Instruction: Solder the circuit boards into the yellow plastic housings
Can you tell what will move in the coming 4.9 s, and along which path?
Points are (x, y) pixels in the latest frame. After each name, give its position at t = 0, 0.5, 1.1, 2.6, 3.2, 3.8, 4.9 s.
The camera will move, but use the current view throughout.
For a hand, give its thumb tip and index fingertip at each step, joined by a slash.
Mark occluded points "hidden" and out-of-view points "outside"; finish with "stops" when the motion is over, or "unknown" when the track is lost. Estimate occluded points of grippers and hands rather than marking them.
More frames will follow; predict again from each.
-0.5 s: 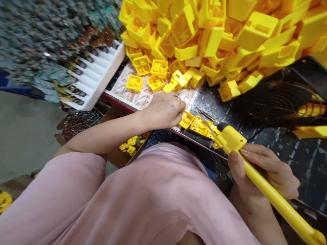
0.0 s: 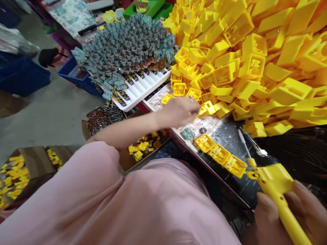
yellow soldering gun: hidden (290, 180) (252, 154) hidden (249, 189) (244, 187) (266, 193)
left hand: (193, 108)/(192, 110) (164, 53)/(157, 54) (192, 131)/(196, 125) (212, 137)/(209, 138) (211, 142)/(206, 142) (214, 141)/(206, 142) (208, 139)/(204, 140)

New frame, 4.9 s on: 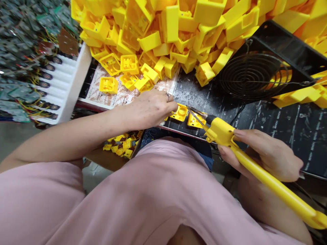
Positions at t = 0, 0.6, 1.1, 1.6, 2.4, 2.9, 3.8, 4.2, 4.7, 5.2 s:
yellow soldering gun: (221, 132) (224, 129) (223, 129) (239, 115) (199, 97) (198, 97) (240, 135) (209, 131) (227, 132) hidden
left hand: (168, 108)/(166, 110) (166, 108)/(167, 110) (170, 107)/(166, 110) (170, 105)/(164, 107) (166, 107)/(165, 110) (169, 108)/(166, 110) (176, 100)/(170, 105) (175, 101)/(171, 105) (175, 102)/(171, 106) (176, 100)/(172, 102)
right hand: (221, 144)/(224, 132) (222, 139)/(243, 125) (222, 136)/(237, 125) (205, 138)/(215, 120) (178, 117)/(175, 109) (178, 116)/(176, 107) (232, 147)/(257, 127) (205, 139)/(214, 143) (215, 146)/(224, 141) unknown

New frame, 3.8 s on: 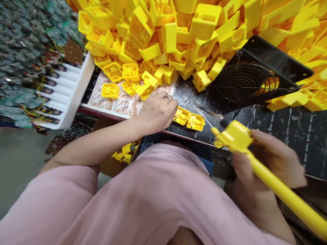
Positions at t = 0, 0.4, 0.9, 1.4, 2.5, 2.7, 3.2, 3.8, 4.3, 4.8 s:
yellow soldering gun: (236, 137) (207, 133) (224, 134) hidden (212, 110) (216, 111) (214, 112) (201, 107) (208, 110) (178, 98)
yellow plastic housing: hidden hidden hidden hidden hidden (145, 85) (145, 85) (169, 112) (176, 114) (176, 114)
yellow plastic housing: (181, 116) (181, 116) (181, 116) (181, 116) (154, 105) (161, 109) (178, 119) (182, 120) (183, 119) (185, 119)
yellow plastic housing: (196, 122) (196, 122) (196, 122) (196, 122) (186, 119) (189, 119) (191, 121) (192, 122) (193, 123) (196, 123)
small green and brown circuit board: hidden hidden hidden hidden hidden hidden (74, 52) (74, 52) (72, 50) (120, 85)
left hand: (175, 105)/(169, 109) (174, 106)/(170, 110) (174, 107)/(170, 110) (175, 105)/(171, 106) (151, 95)/(155, 96) (169, 110)/(172, 115) (176, 124)/(180, 105) (165, 120)/(165, 113) (74, 58)/(70, 52) (113, 80)/(121, 79)
right hand: (229, 148)/(251, 129) (203, 142)/(212, 145) (214, 149)/(222, 144) unknown

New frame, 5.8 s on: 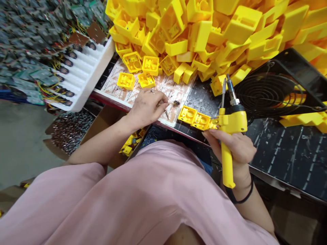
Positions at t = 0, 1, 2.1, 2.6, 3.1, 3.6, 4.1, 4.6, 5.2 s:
yellow soldering gun: (232, 122) (210, 100) (253, 145) (214, 132) (218, 134) (224, 135) (224, 132) (210, 134) (229, 130)
left hand: (165, 104)/(165, 105) (167, 112)/(172, 109) (180, 107)/(179, 108) (179, 107)/(178, 108) (180, 106)/(178, 109) (181, 106)/(179, 109) (180, 107)/(178, 109) (181, 107)/(179, 109) (181, 109)/(180, 106)
right hand: (204, 131)/(208, 131) (182, 116)/(180, 111) (265, 160)/(277, 135) (209, 142)/(221, 147) (212, 142)/(226, 150) (217, 142)/(226, 149) (214, 142)/(229, 135) (209, 143)/(218, 149) (225, 140)/(249, 125)

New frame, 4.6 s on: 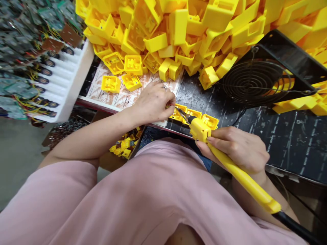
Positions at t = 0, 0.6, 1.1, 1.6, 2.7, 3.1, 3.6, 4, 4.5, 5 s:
yellow soldering gun: (200, 131) (220, 125) (224, 127) (206, 132) (259, 121) (259, 118) (224, 107) (226, 107) (241, 104) (248, 108)
yellow plastic housing: (193, 116) (193, 116) (193, 116) (193, 116) (193, 116) (193, 116) (193, 116) (193, 116) (193, 116) (184, 115)
yellow plastic housing: (210, 122) (210, 122) (210, 122) (210, 122) (210, 122) (210, 122) (201, 121) (195, 119) (190, 119) (197, 121)
small green and brown circuit board: hidden hidden hidden hidden hidden hidden hidden hidden (143, 86) (200, 117)
left hand: (171, 106)/(170, 107) (171, 107)/(171, 104) (170, 107)/(169, 110) (168, 110)/(166, 113) (168, 111)/(166, 112) (169, 111)/(175, 103) (172, 112)/(194, 94) (77, 53)/(63, 44) (140, 90)/(144, 71) (182, 133)/(197, 106)
right hand: (201, 141)/(209, 146) (216, 135)/(238, 118) (227, 135)/(244, 123) (202, 143)/(214, 144) (223, 137)/(231, 125) (216, 125)/(217, 120) (190, 124)/(193, 116) (191, 122)/(194, 115) (188, 123)/(197, 117) (192, 125)/(201, 123)

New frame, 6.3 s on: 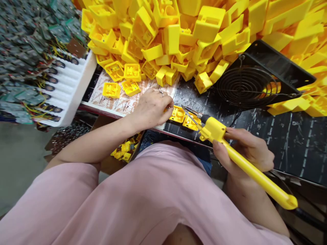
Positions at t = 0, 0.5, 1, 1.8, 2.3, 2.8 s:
yellow soldering gun: (214, 130) (204, 129) (213, 129) (216, 132) (205, 135) (204, 134)
left hand: (170, 106)/(168, 107) (171, 106)/(170, 107) (171, 106)/(170, 107) (170, 109)/(170, 113) (168, 113)/(167, 116) (169, 112)/(166, 115)
right hand: (210, 139)/(225, 129) (198, 138)/(208, 143) (209, 137)/(216, 145) (211, 141)/(229, 132) (201, 144)/(213, 148) (203, 143)/(212, 147)

